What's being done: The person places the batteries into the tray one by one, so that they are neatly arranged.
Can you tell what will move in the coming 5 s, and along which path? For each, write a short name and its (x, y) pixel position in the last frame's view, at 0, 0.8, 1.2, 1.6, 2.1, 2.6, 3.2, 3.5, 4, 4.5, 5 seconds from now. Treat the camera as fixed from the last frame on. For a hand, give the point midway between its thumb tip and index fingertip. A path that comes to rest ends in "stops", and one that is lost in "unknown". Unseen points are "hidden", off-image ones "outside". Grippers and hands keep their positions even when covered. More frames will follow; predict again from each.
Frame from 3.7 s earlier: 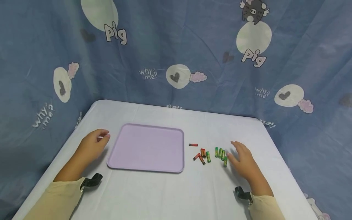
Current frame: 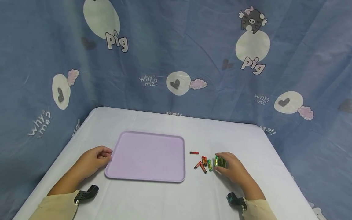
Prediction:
green and gold battery: (216, 161) (204, 154) (198, 151) (192, 147) (182, 148) (170, 149) (156, 148) (151, 148) (145, 146) (137, 148) (132, 152)
right hand: (210, 160) (197, 153) (191, 151) (185, 147) (176, 148) (165, 150) (151, 149) (146, 148) (139, 147) (132, 148) (126, 151)

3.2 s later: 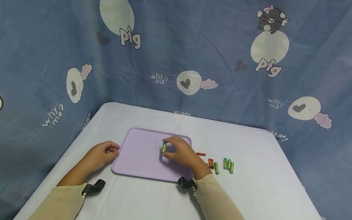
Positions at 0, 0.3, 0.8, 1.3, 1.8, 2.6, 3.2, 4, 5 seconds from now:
green and gold battery: (164, 147) (159, 146) (153, 145) (145, 146) (139, 149) (132, 151) (124, 149) stops
right hand: (158, 148) (153, 147) (147, 145) (139, 146) (134, 148) (126, 151) (133, 149) (147, 151) (160, 146)

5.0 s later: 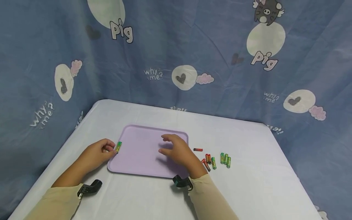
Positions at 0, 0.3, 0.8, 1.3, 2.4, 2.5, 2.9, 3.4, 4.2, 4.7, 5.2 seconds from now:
green and gold battery: (225, 159) (225, 159) (225, 159) (225, 159) (225, 159) (225, 159) (226, 159) (226, 159) (225, 156) (216, 151) (207, 148)
right hand: (156, 143) (166, 143) (185, 145) (202, 148) (216, 159) (217, 159) (217, 159) (218, 159) (217, 154) (209, 151) (199, 147)

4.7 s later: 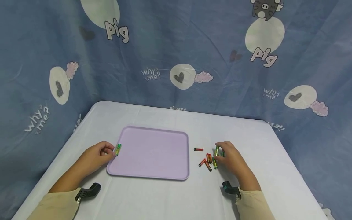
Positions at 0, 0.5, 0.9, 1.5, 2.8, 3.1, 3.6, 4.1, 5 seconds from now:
green and gold battery: (217, 151) (207, 148) (197, 144) (180, 144) (158, 149) (151, 149) (145, 148) (136, 150) (128, 151)
right hand: (209, 150) (199, 147) (189, 145) (173, 144) (150, 149) (144, 150) (138, 149) (130, 151) (122, 151)

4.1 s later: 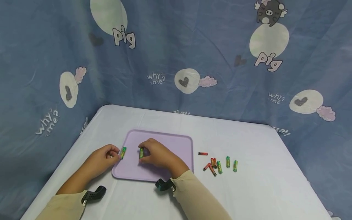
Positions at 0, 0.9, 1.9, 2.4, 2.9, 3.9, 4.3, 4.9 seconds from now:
green and gold battery: (141, 153) (133, 154) (129, 154) stops
right hand: (135, 154) (127, 153) (153, 151) (170, 153) (187, 153) (217, 157) (223, 162) (229, 166)

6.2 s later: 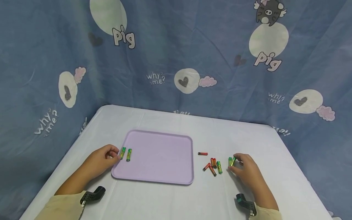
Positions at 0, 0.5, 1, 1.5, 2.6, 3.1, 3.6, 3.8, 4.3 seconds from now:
green and gold battery: (233, 162) (223, 157) (211, 151) (195, 148) (156, 152) (145, 152) (132, 157) (130, 156) (126, 155)
right hand: (225, 161) (216, 156) (204, 151) (189, 148) (151, 153) (140, 154) (127, 158) (126, 159) (123, 157)

